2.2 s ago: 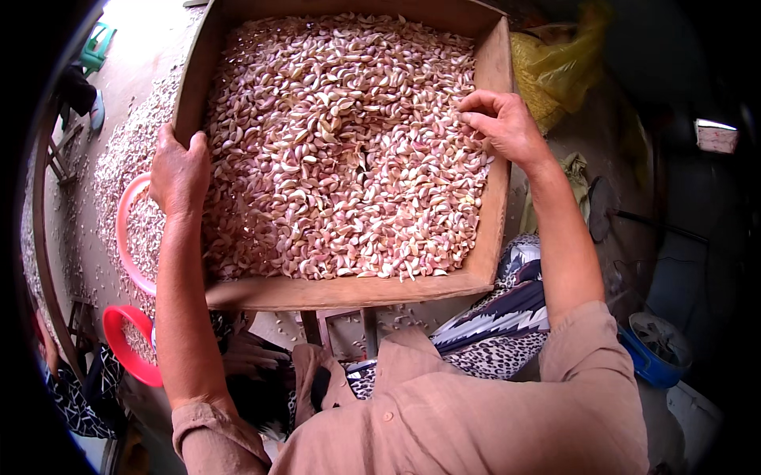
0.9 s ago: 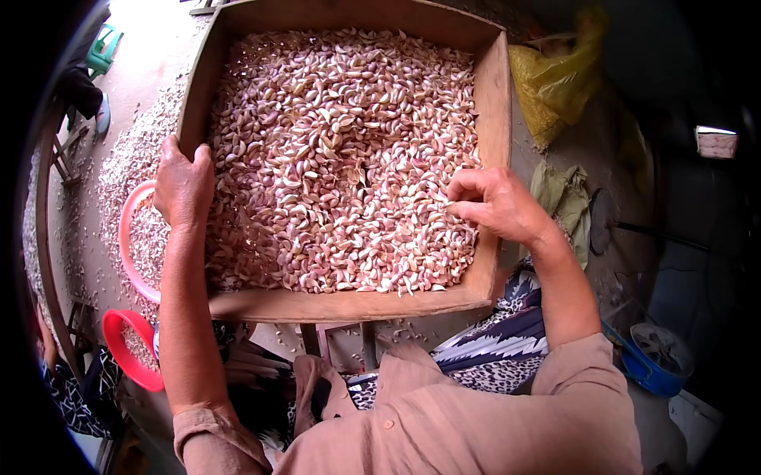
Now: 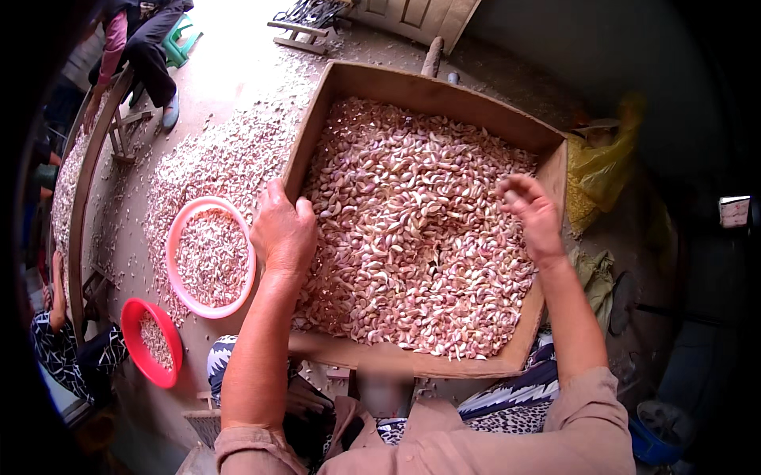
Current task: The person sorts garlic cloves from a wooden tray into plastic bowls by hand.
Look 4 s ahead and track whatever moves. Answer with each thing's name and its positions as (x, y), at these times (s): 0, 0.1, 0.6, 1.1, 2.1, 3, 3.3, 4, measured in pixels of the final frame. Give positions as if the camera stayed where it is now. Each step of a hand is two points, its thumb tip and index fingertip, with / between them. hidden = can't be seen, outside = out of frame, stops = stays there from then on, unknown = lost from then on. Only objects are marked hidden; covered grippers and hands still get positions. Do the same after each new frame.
right hand: (513, 194)/(510, 177) (482, 210)/(480, 191) (371, 143)/(374, 126) (416, 199)/(415, 195) (494, 106)/(487, 98) (447, 310)/(441, 286) (475, 306)/(480, 299) (501, 257)/(502, 252)

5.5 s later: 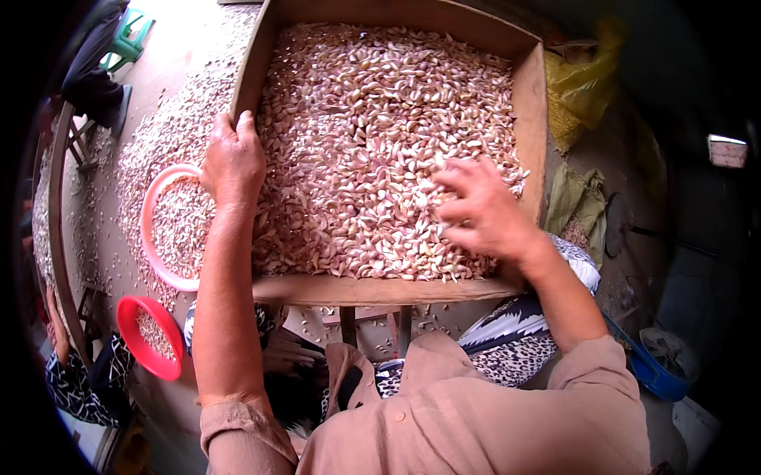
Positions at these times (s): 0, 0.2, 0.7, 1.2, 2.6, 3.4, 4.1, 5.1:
left hand: (246, 113)/(237, 123) (246, 112)/(235, 118) (245, 112)/(234, 118) (243, 111)/(233, 115) (246, 118)/(251, 122) (241, 133)/(243, 137) (228, 144)/(233, 145) (221, 135)/(218, 131)
right hand: (452, 226)/(451, 217) (499, 185)/(495, 179) (481, 192)/(475, 184) (507, 177)/(501, 166) (554, 137)/(555, 137) (539, 160)/(519, 154) (539, 169)/(531, 156) (532, 151)/(550, 132)

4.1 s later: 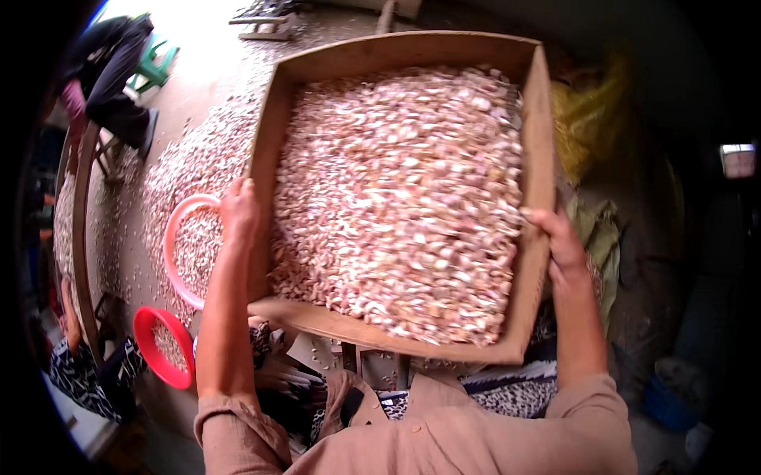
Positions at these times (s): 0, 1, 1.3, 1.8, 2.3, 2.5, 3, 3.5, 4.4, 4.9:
square wooden sieve tray: (398, 196) (388, 193) stops
small white garlic scrap: hidden hidden hidden hidden hidden hidden hidden (441, 207) (519, 33) hidden
left hand: (247, 181)/(252, 182) (240, 173)/(238, 168) (239, 175)/(237, 170) (234, 174)/(230, 170) (232, 172)/(225, 169) (233, 172)/(226, 168) (238, 174)/(233, 169) (242, 173)/(240, 168) (253, 173)/(250, 170) (246, 177)/(244, 172)
right hand: (532, 210)/(526, 196) (528, 191)/(547, 171) (445, 226)/(452, 191) (382, 307)/(370, 267) (375, 315)/(363, 288) (375, 311)/(364, 288) (443, 210)/(445, 214) (446, 209)/(446, 203) (580, 69)/(582, 58) (362, 175)/(382, 133)

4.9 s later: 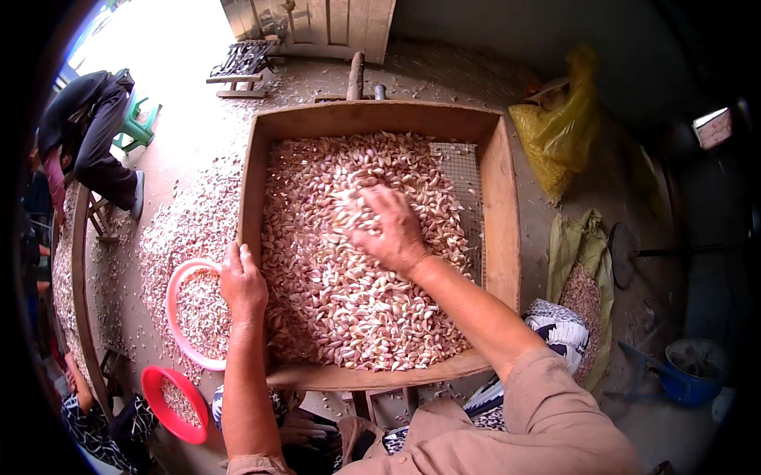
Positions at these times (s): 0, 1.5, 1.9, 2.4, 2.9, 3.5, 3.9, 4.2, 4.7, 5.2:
garlic clove: hidden hidden hidden hidden (408, 197) (399, 282) (391, 284) (389, 283) (387, 285) (395, 295)
left hand: (241, 247)/(239, 242) (246, 246)/(245, 242) (246, 245)/(243, 240) (247, 242)/(246, 241) (250, 241)/(246, 234) (389, 285)/(391, 270) (390, 287)/(391, 279) (392, 289)/(391, 281) (391, 290)/(393, 289) (392, 296)/(397, 300)
right hand: (350, 237)/(364, 194) (457, 142)/(454, 139) (421, 204)/(416, 197) (425, 207)/(421, 200) (419, 203)/(412, 201) (406, 283)/(405, 280) (405, 286)/(394, 277) (401, 285)/(391, 273) (397, 286)/(388, 277) (400, 295)/(389, 288)

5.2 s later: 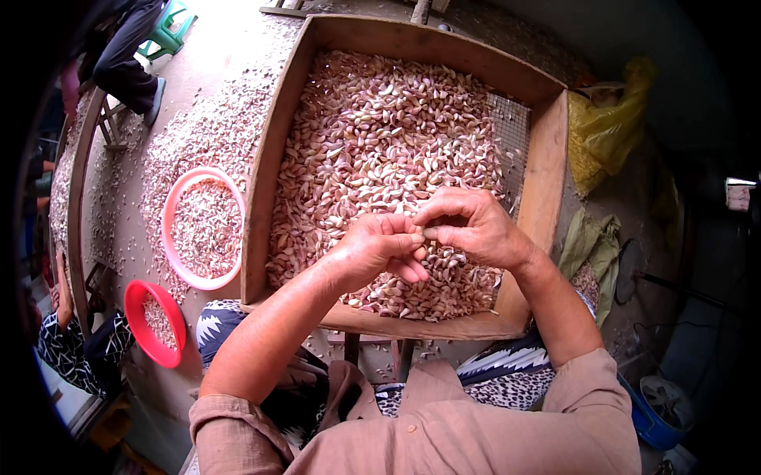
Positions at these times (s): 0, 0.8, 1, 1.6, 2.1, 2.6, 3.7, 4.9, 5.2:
garlic clove: (423, 233) (422, 234) (418, 238) (417, 238) (422, 242) (440, 194) hidden hidden hidden
left hand: (419, 234)/(423, 239) (418, 229)/(421, 236) (416, 235)/(419, 240) (416, 238)/(418, 242) (418, 238)/(420, 243) (407, 226)/(407, 223) (281, 158)/(268, 143) (280, 151)/(267, 139) (279, 150)/(265, 138)
right hand: (431, 233)/(420, 222) (432, 235)/(426, 232) (430, 240)/(422, 237) (428, 241)/(422, 237) (429, 245)/(423, 240) (445, 197)/(444, 195) (463, 86)/(475, 86) (492, 229)/(494, 227) (507, 204)/(505, 198)

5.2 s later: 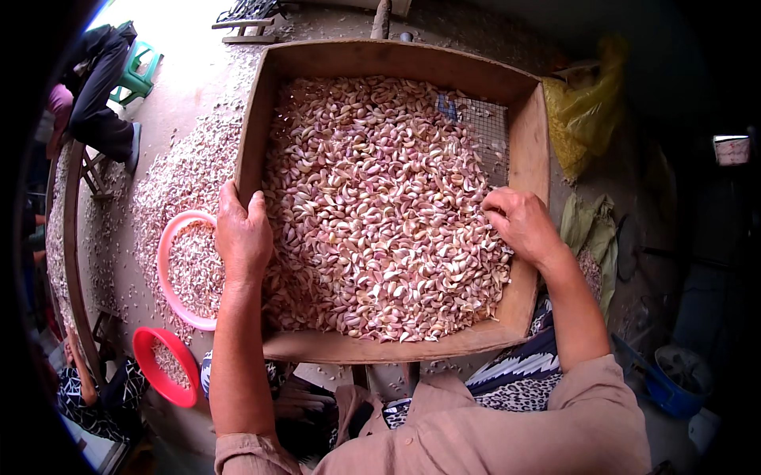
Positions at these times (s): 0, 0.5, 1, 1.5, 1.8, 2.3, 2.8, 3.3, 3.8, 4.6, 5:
right hand: (493, 213)/(490, 207) (463, 191)/(457, 181) (467, 186)/(463, 180) (479, 202)/(472, 195) (478, 253)/(470, 242) (451, 263)/(444, 254) (446, 268)/(443, 259) (449, 270)/(447, 267) (485, 200)/(480, 197) (425, 287)/(421, 277) (543, 138)/(538, 130)

